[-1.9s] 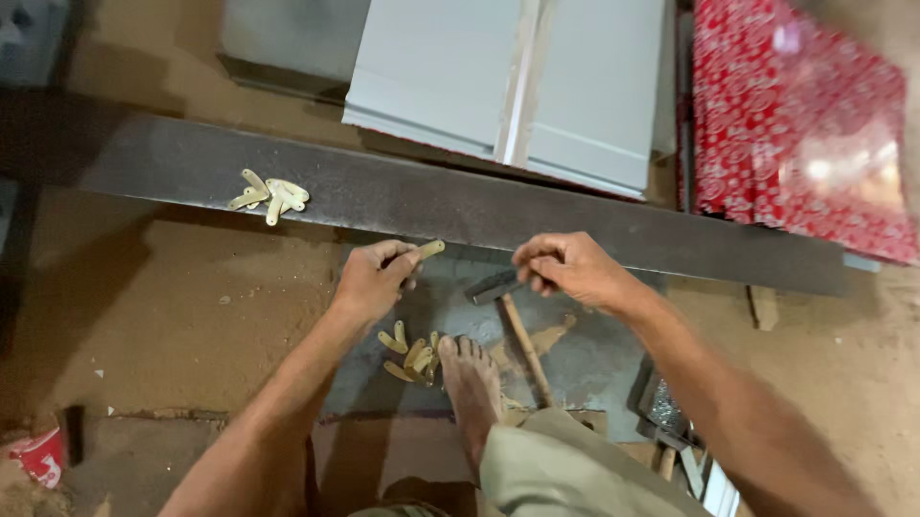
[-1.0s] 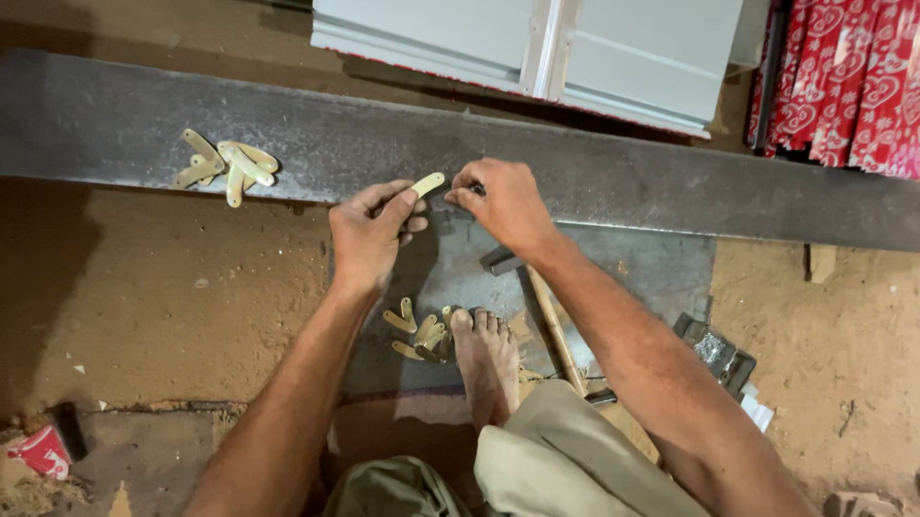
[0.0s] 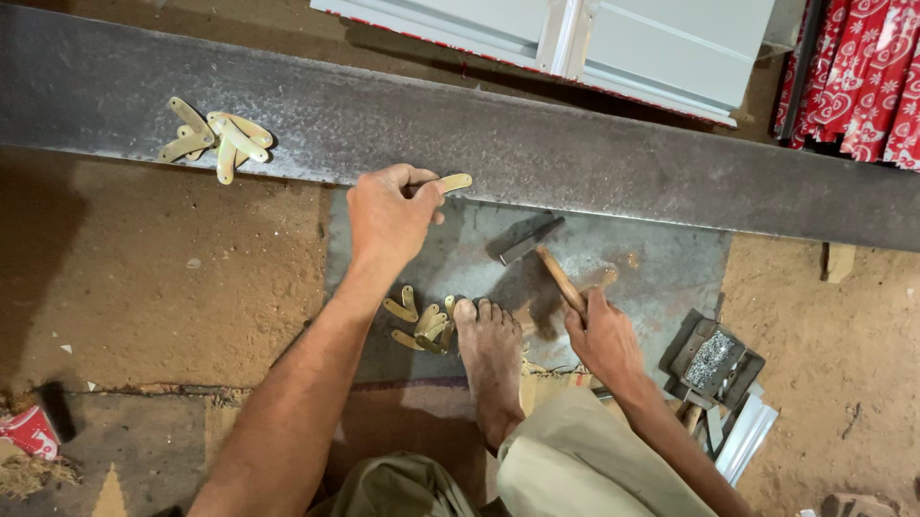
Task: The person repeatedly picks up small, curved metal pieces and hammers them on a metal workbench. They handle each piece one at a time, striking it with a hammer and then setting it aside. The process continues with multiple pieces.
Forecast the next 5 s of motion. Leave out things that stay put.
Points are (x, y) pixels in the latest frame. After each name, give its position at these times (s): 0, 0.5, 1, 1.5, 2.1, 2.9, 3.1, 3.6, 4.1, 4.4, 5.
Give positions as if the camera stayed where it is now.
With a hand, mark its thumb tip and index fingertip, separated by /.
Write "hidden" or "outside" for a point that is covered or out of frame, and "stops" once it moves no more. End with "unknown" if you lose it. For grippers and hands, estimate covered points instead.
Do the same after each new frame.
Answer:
wooden-handled hammer: (561, 280) (547, 228) (562, 204) (499, 320) (478, 355) (478, 355) (478, 355) (470, 346) (480, 335) (535, 245) (542, 213)
curved brass hinged stay: (444, 185) (444, 186) (445, 190) (430, 199) (403, 202) (384, 192) (394, 185) (408, 184) stops
left hand: (436, 182)/(437, 183) (437, 188)/(426, 187) (440, 193)/(426, 188) (449, 210)/(428, 193) (397, 198)/(418, 191) (391, 193)/(388, 190) (400, 185)/(394, 186) (414, 184)/(407, 183) (416, 182)/(408, 184) (417, 180)/(407, 185) (416, 184)/(407, 192)
right hand: (566, 306)/(583, 296) (560, 275)/(578, 267) (579, 262)/(582, 271) (512, 338)/(523, 369) (520, 272)/(510, 271) (458, 178)/(449, 168) (468, 171)/(460, 163) (480, 350)/(495, 329) (509, 358)/(529, 341) (548, 291)/(552, 309) (542, 252)/(564, 254)

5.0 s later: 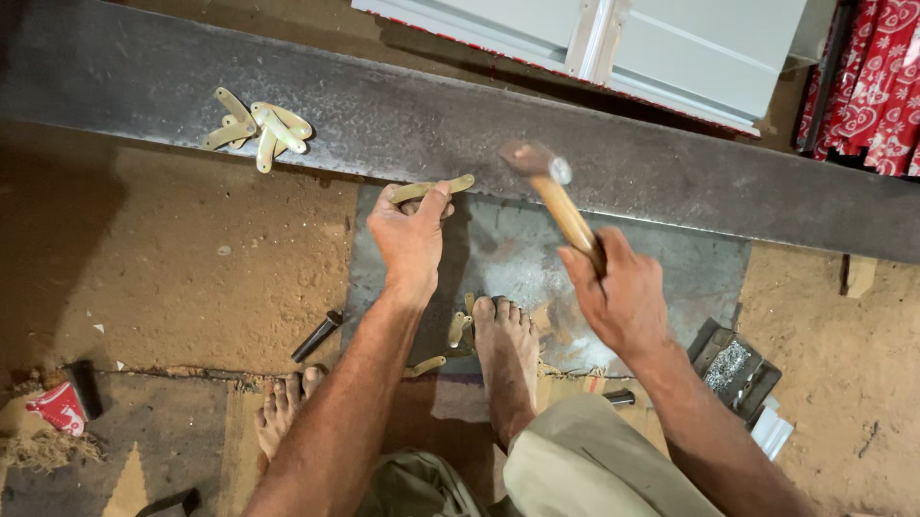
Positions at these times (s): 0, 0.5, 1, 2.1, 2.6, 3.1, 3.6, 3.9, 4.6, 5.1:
wooden-handled hammer: (566, 215) (506, 321) (497, 378) stops
curved brass hinged stay: (433, 188) (453, 218) (510, 299) (509, 275) (535, 274) (514, 274) (624, 292) (627, 293) (634, 296) (639, 298)
curved brass hinged stay: (234, 122) (234, 122) (234, 122) (234, 122) (234, 122) (234, 122) (247, 128) (243, 124) (470, 193) (481, 339)
left hand: (441, 184)/(431, 191) (445, 219)/(450, 215) (509, 305)/(529, 292) (495, 287)/(499, 262) (511, 275)/(515, 270) (507, 268)/(504, 249) (247, 143)/(238, 92) (223, 133)/(230, 89) (462, 196)/(466, 177) (464, 351)/(468, 347)
right hand: (563, 254)/(584, 258) (511, 338)/(516, 352) (548, 275)/(532, 264) (550, 299)/(540, 279) (546, 290)/(554, 266) (525, 279)/(519, 283) (649, 300)/(636, 289) (603, 269)/(595, 268) (514, 162)/(511, 169) (499, 345)/(506, 348)

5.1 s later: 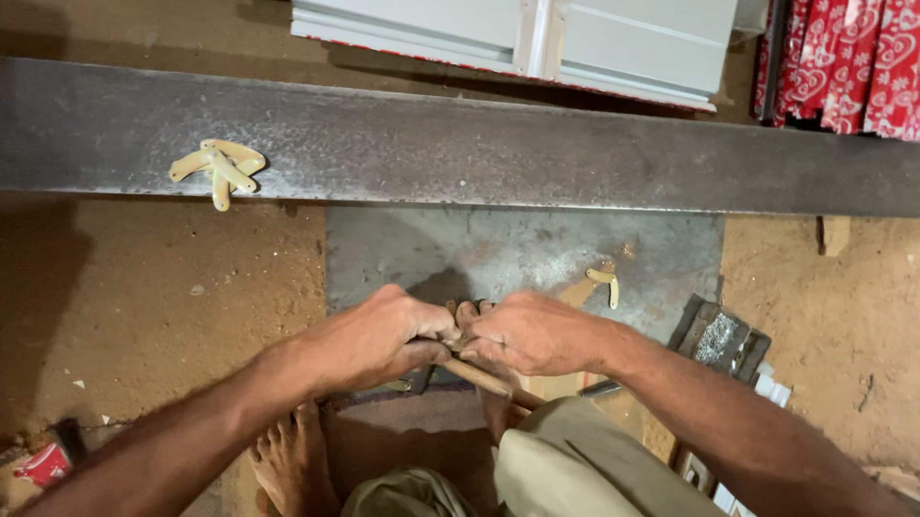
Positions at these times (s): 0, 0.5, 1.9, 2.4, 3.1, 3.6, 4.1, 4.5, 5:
wooden-handled hammer: (474, 375) (474, 375) (474, 372) (526, 304) (523, 211) (515, 229) (486, 349) stops
curved brass hinged stay: (451, 342) (442, 186) (438, 189) (438, 191) (438, 189) (437, 189) (417, 197) (390, 205) (395, 211)
left hand: (435, 356)/(440, 351) (430, 193)/(433, 189) (424, 197)/(423, 191) (428, 202)/(413, 188) (429, 201)/(414, 188) (425, 202)/(413, 185) (419, 215)/(421, 203) (396, 191)/(391, 195) (393, 199)/(384, 194)
right hand: (470, 345)/(480, 348) (508, 274)/(519, 297) (505, 388)/(525, 388) (538, 332)/(554, 313) (549, 258)/(559, 257) (527, 272)/(544, 269) (529, 302)/(505, 292) (511, 253)/(509, 253) (465, 179)/(470, 177)

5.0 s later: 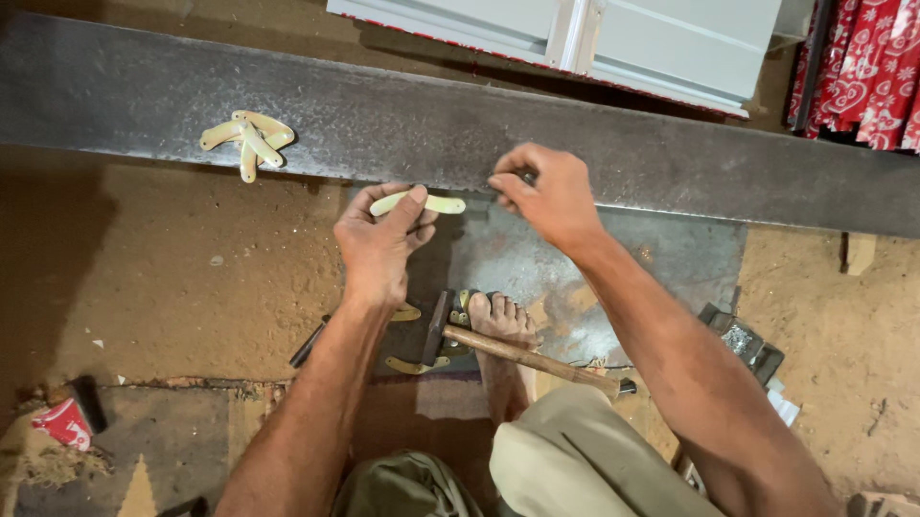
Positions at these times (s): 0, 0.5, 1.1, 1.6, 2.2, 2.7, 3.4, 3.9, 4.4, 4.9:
wooden-handled hammer: (503, 349) (503, 349) (503, 349) (491, 347) (571, 229) (501, 318) (490, 380) stops
curved brass hinged stay: (418, 204) (440, 179) (457, 184) (460, 183) (453, 187) (453, 203) (614, 277) hidden hidden hidden
curved brass hinged stay: (250, 136) (250, 136) (250, 136) (250, 136) (250, 136) (250, 136) (232, 129) (220, 125) (308, 109) (446, 159)
left hand: (417, 192)/(408, 186) (431, 180)/(428, 175) (440, 184)/(441, 179) (445, 183)/(442, 181) (443, 184)/(432, 187) (441, 206)/(440, 195) (274, 148)/(260, 114) (221, 137)/(219, 118) (333, 154)/(336, 126) (444, 197)/(425, 187)
right hand: (491, 176)/(496, 175) (510, 161)/(518, 167) (513, 315)/(524, 314) (512, 370)/(526, 347) (581, 280)/(595, 275) (517, 346)/(512, 344) (607, 282)/(614, 283) (604, 273)/(600, 262) (549, 215)/(554, 207) (490, 146)/(504, 143)

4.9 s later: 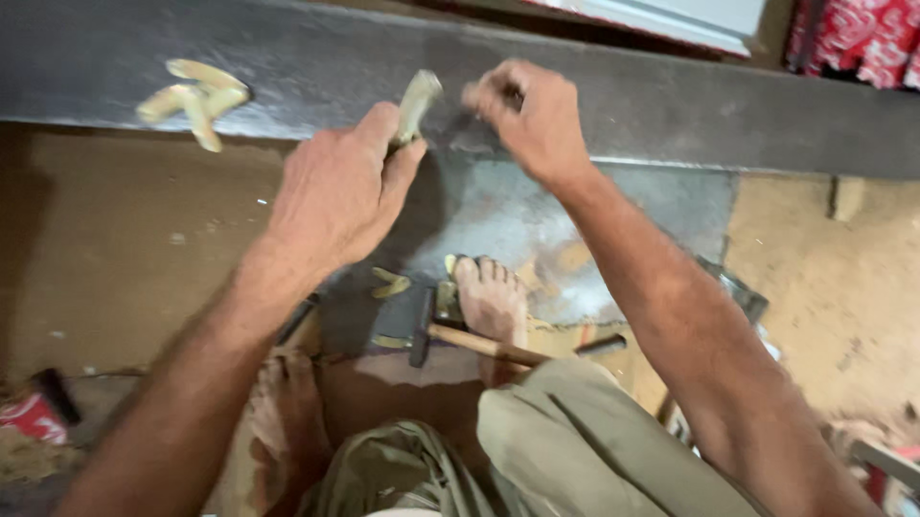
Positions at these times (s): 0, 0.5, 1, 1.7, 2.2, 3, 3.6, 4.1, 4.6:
wooden-handled hammer: (477, 343) (477, 343) (477, 343) (477, 343) (477, 343) (477, 343) (474, 339) (565, 210) (555, 170)
curved brass hinged stay: (415, 105) (489, 174) (481, 188) (431, 110) (420, 100) (432, 105) (432, 107) (415, 111) hidden
left hand: (417, 149)/(395, 140) (495, 187)/(478, 182) (459, 193)/(464, 180) (425, 105)/(419, 92) (404, 94)/(398, 84) (422, 97)/(414, 87) (419, 102)/(406, 103) (421, 111)/(408, 115) unknown
right hand: (466, 90)/(481, 87) (515, 171)/(511, 217) (497, 181)/(500, 222) (533, 187)/(531, 221) (538, 195)/(534, 224) (533, 208)/(537, 240) (505, 356)/(520, 350) (556, 250)/(585, 234) (554, 214)/(573, 204)

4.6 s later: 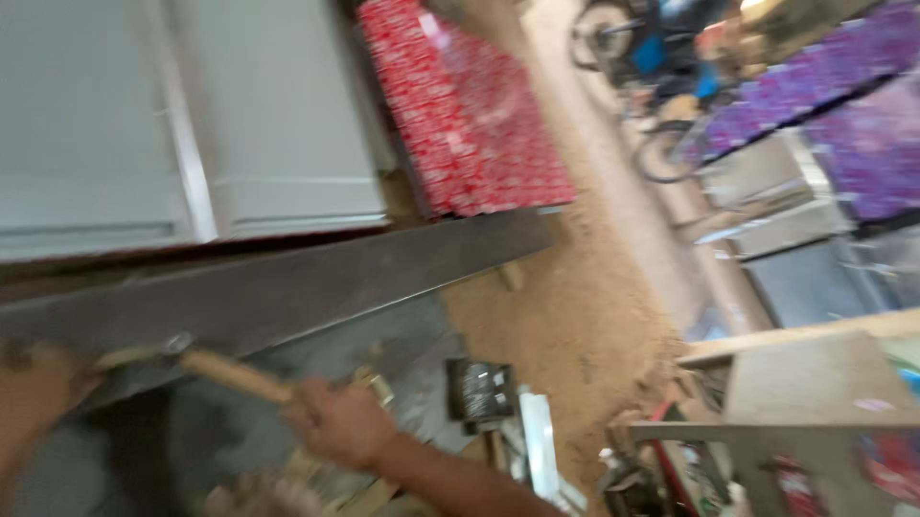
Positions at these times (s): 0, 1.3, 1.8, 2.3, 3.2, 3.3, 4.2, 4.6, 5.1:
wooden-handled hammer: (237, 375) outside outside outside outside outside (219, 386) outside outside
curved brass hinged stay: hidden (89, 376) outside (49, 390) (126, 382) (124, 382) (124, 376) (147, 403) (282, 428)
right hand: (264, 408)/(283, 389) (253, 445)/(247, 447) (193, 383)/(188, 383) (128, 366)/(122, 361) outside/(271, 499) outside/(278, 506) (244, 412)/(261, 386) (227, 512)/(255, 505) (284, 404)/(278, 438)

